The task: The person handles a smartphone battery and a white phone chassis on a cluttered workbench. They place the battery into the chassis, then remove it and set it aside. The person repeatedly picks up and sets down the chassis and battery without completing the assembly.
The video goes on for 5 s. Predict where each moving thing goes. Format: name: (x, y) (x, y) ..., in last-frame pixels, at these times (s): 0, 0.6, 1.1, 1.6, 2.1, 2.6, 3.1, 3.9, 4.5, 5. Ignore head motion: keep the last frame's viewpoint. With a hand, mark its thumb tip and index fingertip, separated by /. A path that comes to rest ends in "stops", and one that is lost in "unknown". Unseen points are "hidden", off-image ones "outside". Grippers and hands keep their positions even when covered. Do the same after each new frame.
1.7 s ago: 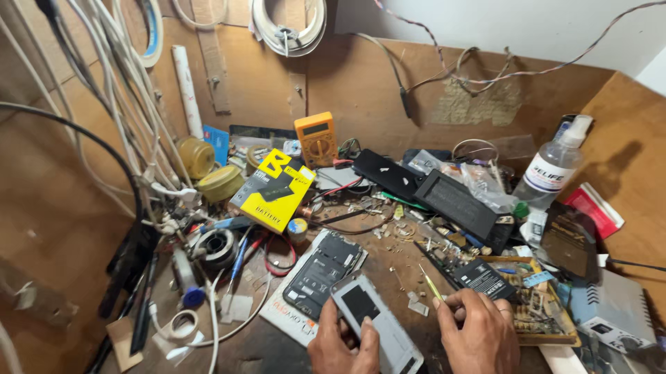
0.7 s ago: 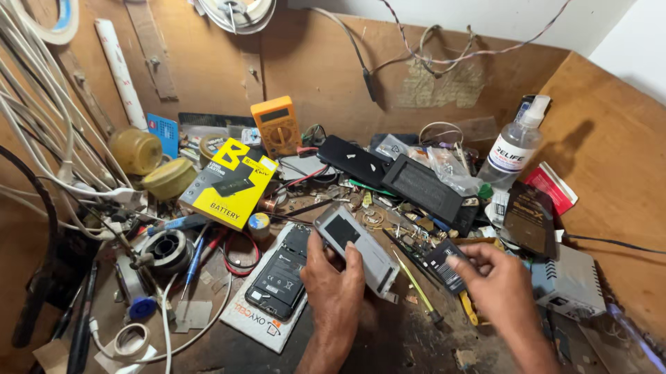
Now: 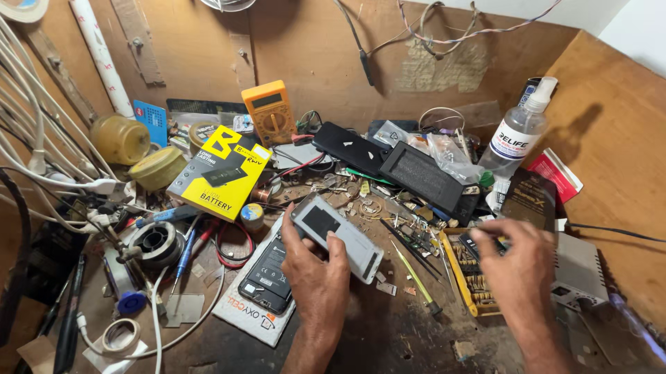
white phone back cover: (338, 238) (335, 238) (336, 239) (335, 240) (333, 239) (330, 239) (346, 249) (412, 231) (417, 233) (417, 234)
opened black smartphone: (270, 273) (270, 273) (270, 273) (270, 273) (270, 273) (270, 273) (270, 273) (281, 256) (287, 262) (263, 261)
white Oxycell packet: (250, 315) (250, 315) (250, 315) (250, 315) (250, 315) (250, 315) (250, 315) (312, 256) (281, 226) (299, 274)
black tweezers: (410, 249) (410, 249) (410, 249) (399, 240) (427, 238) (458, 236) hidden hidden hidden hidden
left hand: (331, 236)/(291, 205) (326, 234)/(286, 206) (328, 234)/(289, 209) (327, 234)/(289, 208) (324, 237)/(286, 211) (321, 235)/(284, 207) (337, 243)/(291, 200) (305, 287)/(258, 228) (309, 296)/(256, 233) (286, 283)/(228, 224)
right hand: (475, 234)/(483, 228) (430, 234)/(437, 233) (448, 236)/(452, 235) (416, 258)/(424, 254) (463, 236)/(471, 238) (462, 246)/(470, 240) (377, 245)/(374, 250) (442, 244)/(434, 246) (448, 244)/(439, 247) (447, 245)/(439, 249)

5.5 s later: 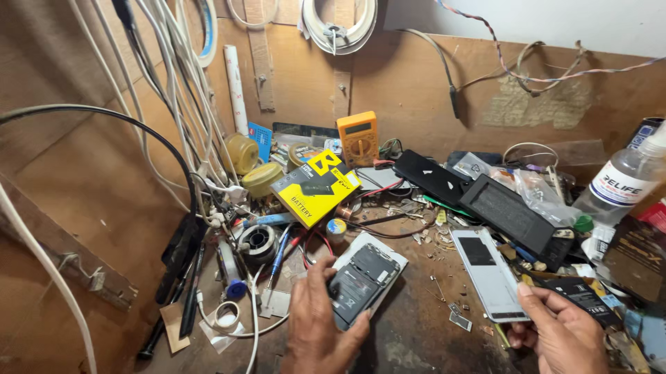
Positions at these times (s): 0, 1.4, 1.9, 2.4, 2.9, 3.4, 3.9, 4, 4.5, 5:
opened black smartphone: (360, 284) (361, 264) (350, 203) (383, 268) (376, 273) (367, 277) stops
white Oxycell packet: (386, 283) (359, 315) (344, 263) (386, 323) (377, 322) (358, 324) stops
left hand: (364, 315)/(326, 254) (347, 263)/(347, 259) (333, 196)/(339, 195) (374, 262)/(359, 248) (367, 274)/(353, 262) (290, 279)/(293, 242) (286, 272)/(288, 242) (295, 276)/(297, 242) (283, 271)/(290, 243) (315, 273)/(318, 253)
right hand: (525, 290)/(515, 294) (521, 286)/(511, 292) (522, 282)/(515, 285) (523, 285)/(516, 289) (520, 285)/(518, 293) (520, 283)/(516, 288) (521, 283)/(516, 288) (521, 283)/(514, 288) (522, 285)/(516, 291) (540, 292)/(531, 292)

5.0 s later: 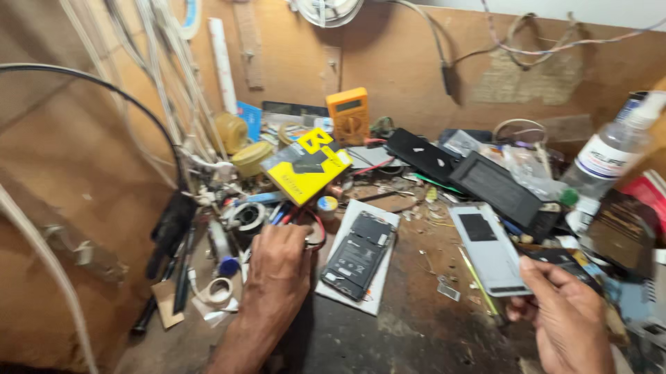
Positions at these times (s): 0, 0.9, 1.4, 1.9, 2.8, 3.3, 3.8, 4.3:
white phone back cover: (489, 250) (422, 275) (410, 301) (408, 301) (406, 305) (402, 303) (405, 304) (369, 191)
yellow-green screwdriver: (479, 282) (479, 282) (485, 275) (521, 258) (536, 272) (537, 273) (537, 273) (520, 256)
left hand: (308, 252)/(309, 232) (413, 272)/(411, 259) (402, 298)/(395, 271) (402, 298)/(392, 271) (401, 298)/(387, 267) (397, 298)/(382, 267) (400, 298)/(387, 267) (362, 189)/(362, 171)
right hand: (527, 266)/(519, 267) (494, 281)/(488, 279) (486, 298)/(500, 303) (530, 280)/(542, 287) (574, 283)/(582, 284) (594, 282)/(602, 283) (565, 278)/(572, 278) (533, 270)/(539, 269)

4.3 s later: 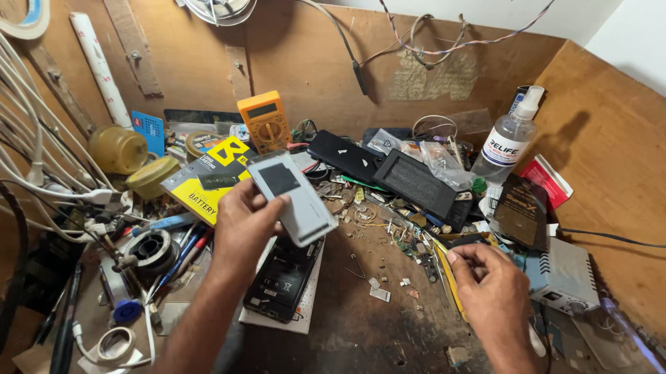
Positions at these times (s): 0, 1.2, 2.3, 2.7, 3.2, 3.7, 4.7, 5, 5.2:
yellow-green screwdriver: (438, 245) (433, 242) (434, 243) (424, 242) stops
right hand: (453, 256)/(458, 253) (431, 262)/(438, 256) (449, 257)/(458, 261) (431, 274)/(428, 264) (428, 275)/(417, 264) (437, 265)/(422, 249) (443, 262)/(427, 253) (433, 265)/(420, 251) (438, 259)/(427, 251)

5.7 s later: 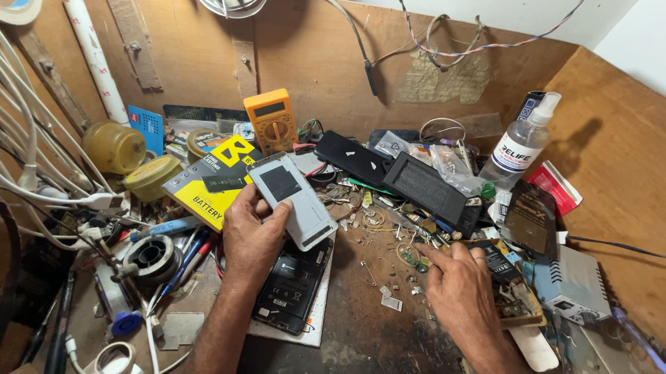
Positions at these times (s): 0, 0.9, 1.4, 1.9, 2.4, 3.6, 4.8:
small metal shield plate: (391, 302) (391, 302) (391, 302) (391, 302) (391, 302) (394, 290) (410, 299)
right hand: (434, 264)/(419, 245) (396, 254)/(376, 237) (402, 258)/(378, 245) (412, 270)/(419, 265) (408, 281)/(413, 274) (393, 297)/(404, 287) (433, 275)/(421, 264)

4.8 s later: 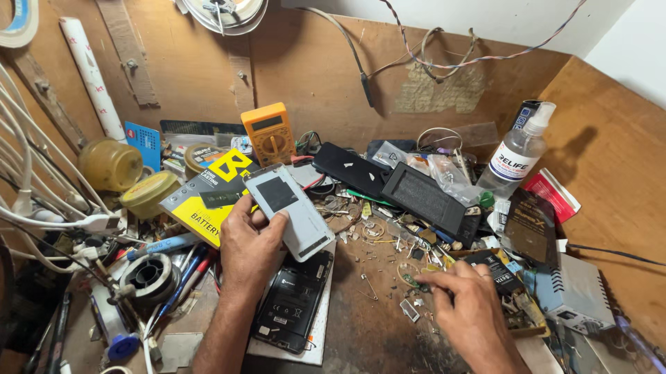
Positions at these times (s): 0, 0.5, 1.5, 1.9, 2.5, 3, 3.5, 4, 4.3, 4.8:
white phone back cover: (289, 213) (284, 209) (333, 235) (353, 249) (343, 267) (335, 266) (312, 241) (338, 248) (360, 265) (376, 262)
opened black smartphone: (293, 302) (293, 302) (293, 302) (293, 302) (293, 302) (293, 302) (293, 302) (293, 302) (293, 302) (282, 286)
white Oxycell packet: (298, 355) (298, 355) (298, 355) (298, 355) (298, 355) (298, 355) (298, 355) (298, 355) (298, 355) (315, 322)
left hand: (283, 213)/(277, 193) (277, 211)/(271, 193) (325, 229)/(322, 209) (346, 236)/(338, 219) (345, 251)/(340, 239) (345, 249)/(334, 239) (309, 223)/(303, 207) (335, 228)/(322, 211) (352, 236)/(334, 219) (315, 299)/(276, 265)
right hand: (433, 285)/(421, 273) (430, 276)/(414, 265) (392, 260)/(386, 249) (382, 267)/(370, 266) (373, 283)/(376, 277) (363, 283)/(360, 273) (460, 277)/(453, 274) (402, 279)/(388, 278) (379, 285)/(376, 284) (396, 282)/(393, 281)

